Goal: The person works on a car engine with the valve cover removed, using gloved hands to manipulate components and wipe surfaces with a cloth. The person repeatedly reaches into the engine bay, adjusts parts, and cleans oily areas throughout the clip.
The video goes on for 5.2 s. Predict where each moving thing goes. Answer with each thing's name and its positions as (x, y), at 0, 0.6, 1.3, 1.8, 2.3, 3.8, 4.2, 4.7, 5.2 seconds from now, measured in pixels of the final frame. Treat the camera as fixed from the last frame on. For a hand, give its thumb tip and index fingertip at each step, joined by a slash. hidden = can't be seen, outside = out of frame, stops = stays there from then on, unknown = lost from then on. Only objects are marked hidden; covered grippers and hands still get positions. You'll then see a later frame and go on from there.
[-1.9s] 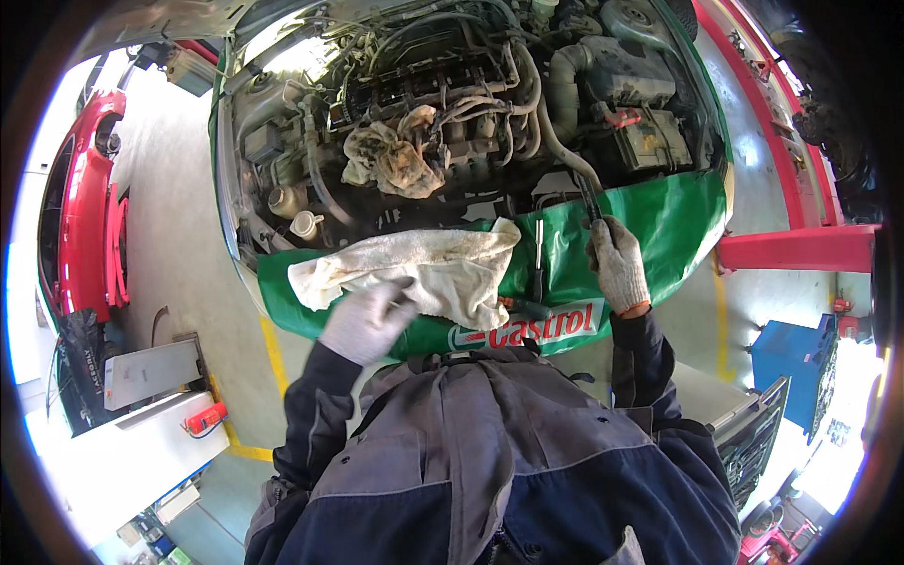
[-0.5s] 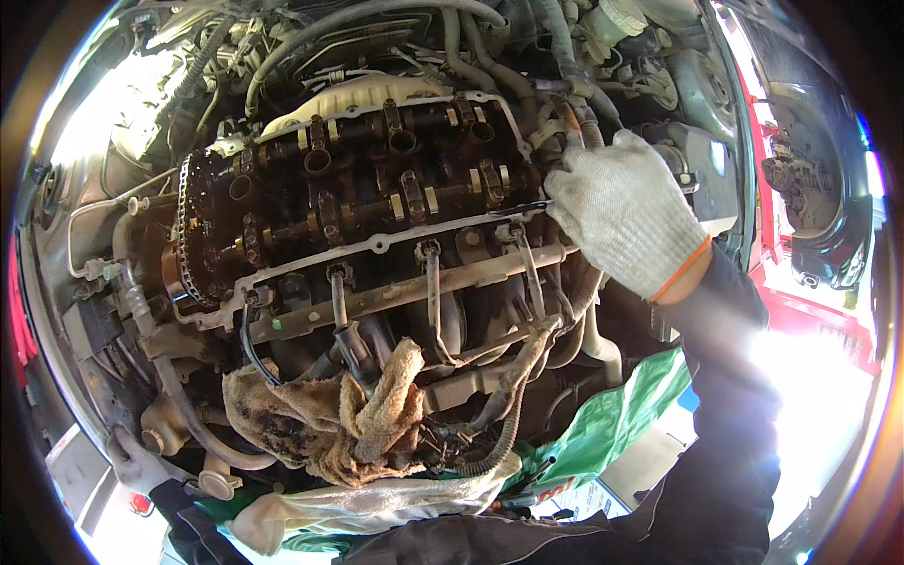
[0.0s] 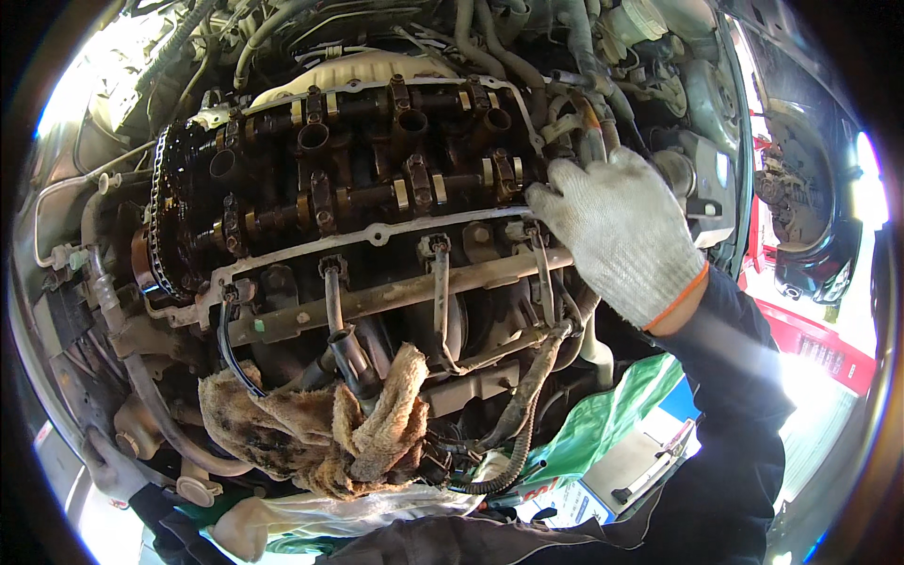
dark metal scraper blade: hidden hidden hidden (574, 464) (488, 288) (488, 216) (494, 215) (505, 214) (504, 212)
left hand: (91, 431)/(86, 429) (93, 434)/(87, 432) (92, 435)/(87, 434) (139, 468)/(124, 416) (406, 363)/(470, 264) (448, 213)/(467, 202) (445, 204)/(466, 200) (445, 210)/(466, 206) (454, 200)/(470, 203)
right hand: (573, 229)/(554, 202) (575, 224)/(563, 206) (601, 230)/(581, 213) (534, 488)/(534, 454) (744, 201)/(728, 188) (701, 168)/(699, 182) stops

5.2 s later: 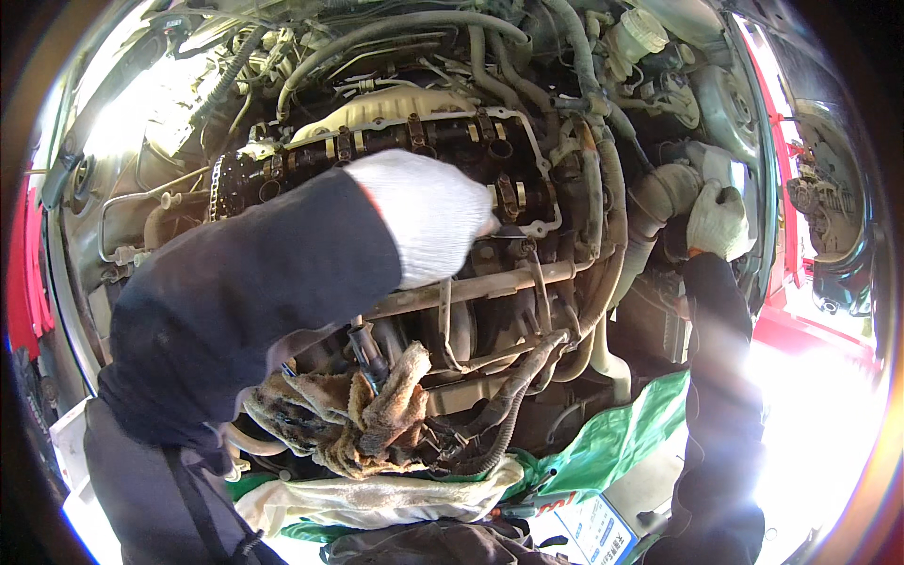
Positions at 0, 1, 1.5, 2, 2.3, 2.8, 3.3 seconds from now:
dark metal scraper blade: (506, 232) (518, 232) (509, 231) (470, 236) (468, 237) (428, 214) (452, 230)
left hand: (459, 222)/(479, 224) (472, 225)/(508, 221) (476, 236)/(492, 226) (421, 240)/(450, 224) (418, 242)/(440, 229) (397, 235)/(418, 196) (412, 227)/(452, 209)

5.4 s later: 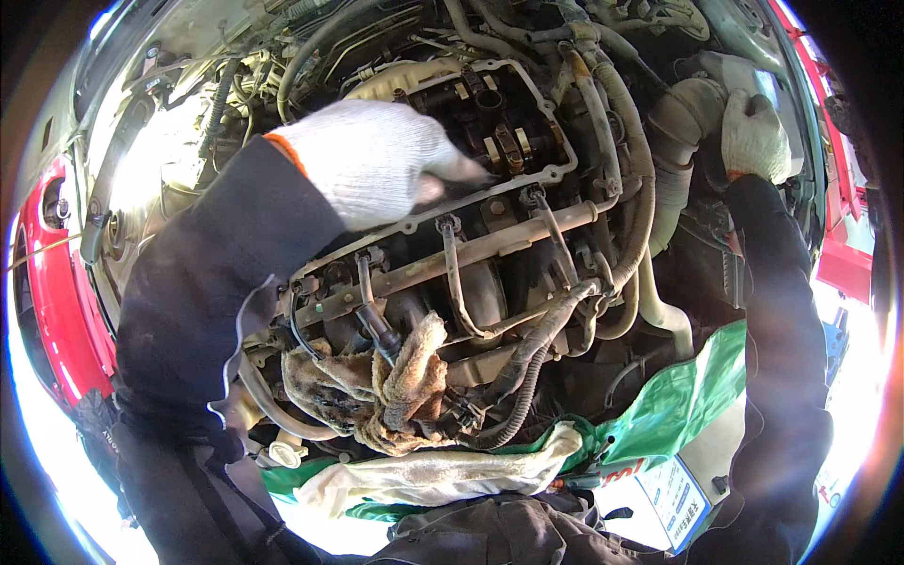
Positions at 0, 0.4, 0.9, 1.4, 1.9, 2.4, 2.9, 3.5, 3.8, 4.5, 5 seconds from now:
dark metal scraper blade: (473, 182) (482, 167) (524, 160) (520, 171) (556, 148) (573, 186) (569, 176) (516, 81) (510, 85) (520, 105) (529, 105)
left hand: (422, 187)/(472, 172) (428, 181)/(475, 148) (471, 165)/(524, 131) (476, 162)/(513, 150) (478, 169)/(549, 126) (505, 234)/(540, 174) (526, 200)/(516, 171) (467, 31)/(477, 26) (456, 46)/(457, 37) (518, 97)/(468, 58) (511, 89)/(481, 47)
right hand: (738, 90)/(746, 104) (736, 88)/(745, 101) (730, 85)/(735, 97) (729, 82)/(733, 92) (730, 84)/(735, 94) (727, 82)/(731, 93) (726, 82)/(729, 96) (728, 83)/(733, 96) stops

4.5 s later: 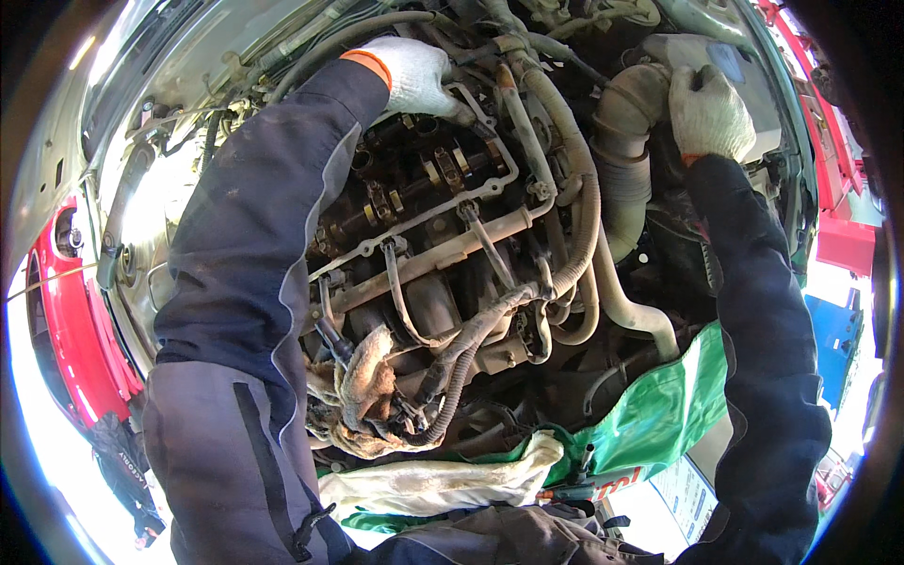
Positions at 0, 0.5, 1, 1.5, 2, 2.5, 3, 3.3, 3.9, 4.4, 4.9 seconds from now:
dark metal scraper blade: (473, 124) (485, 123) (495, 146) (501, 153) (499, 156) (500, 156) (494, 144) (498, 147) (503, 155) (494, 138) (498, 145)
left hand: (468, 118)/(422, 87) (463, 111)/(435, 74) (476, 122)/(463, 72) (484, 127)/(465, 82) (477, 108)/(468, 76) (480, 123)/(467, 76) (479, 116)/(470, 81) (482, 116)/(467, 79) (486, 133)/(476, 94) (476, 118)/(461, 73) (477, 117)/(469, 75)

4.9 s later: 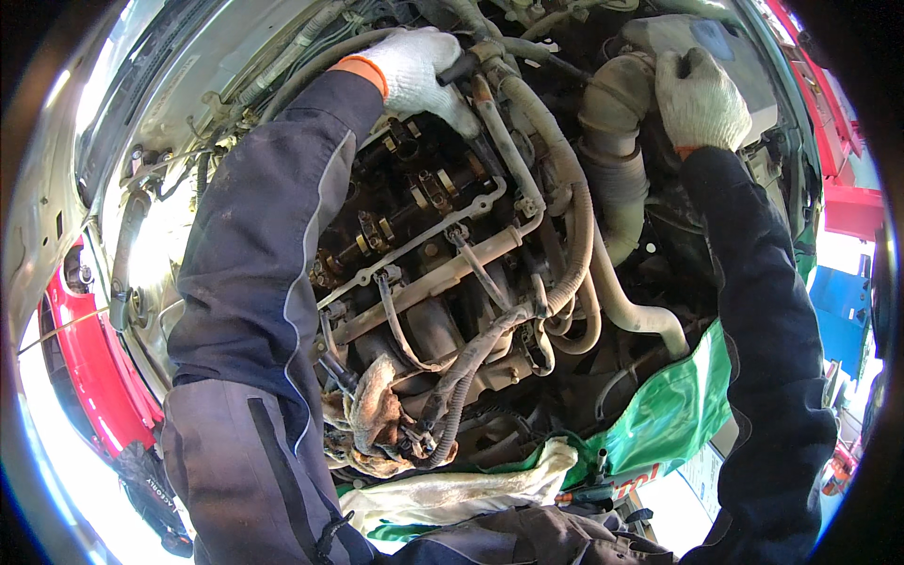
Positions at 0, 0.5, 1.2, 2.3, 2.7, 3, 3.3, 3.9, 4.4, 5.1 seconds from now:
dark metal scraper blade: (486, 155) (490, 164) (490, 164) (491, 160) (478, 144) (405, 106) (377, 109) (399, 99) (409, 108) (421, 105)
left hand: (462, 130)/(449, 86) (468, 136)/(449, 89) (467, 138)/(454, 89) (467, 130)/(447, 79) (450, 120)/(413, 84) (379, 108)/(316, 144) (350, 119)/(309, 145) (377, 106)/(346, 113) (390, 108)/(380, 104) (416, 102)/(377, 107)

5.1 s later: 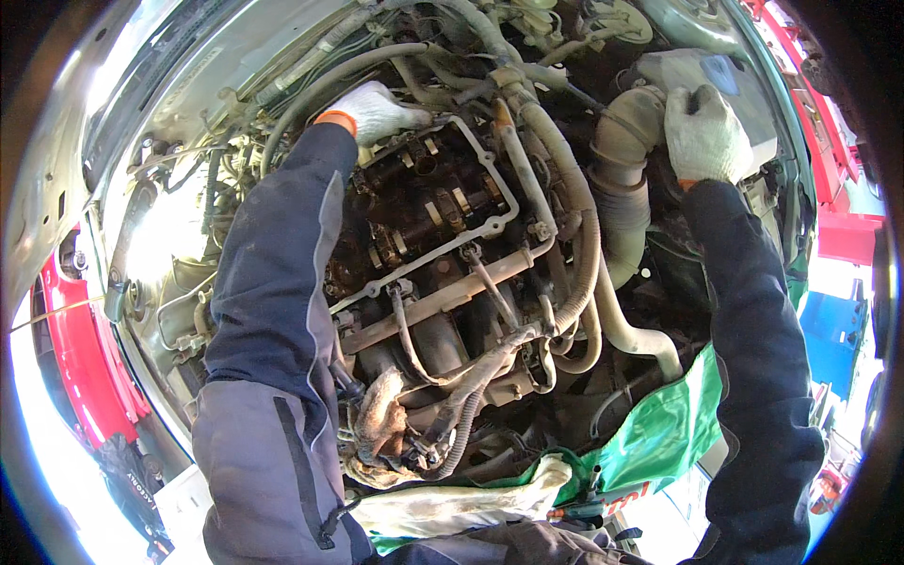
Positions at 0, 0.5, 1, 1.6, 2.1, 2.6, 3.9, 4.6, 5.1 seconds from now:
dark metal scraper blade: (435, 121) (439, 118) (446, 120) (442, 118) (445, 116) (450, 120) (467, 133) (487, 153) (478, 144)
left hand: (431, 119)/(391, 120) (429, 119)/(388, 126) (439, 123)/(399, 120) (437, 122)/(402, 111) (435, 118)/(415, 110) (447, 125)/(420, 105) (447, 131)/(436, 96) (461, 146)/(451, 104) (462, 142)/(446, 110)

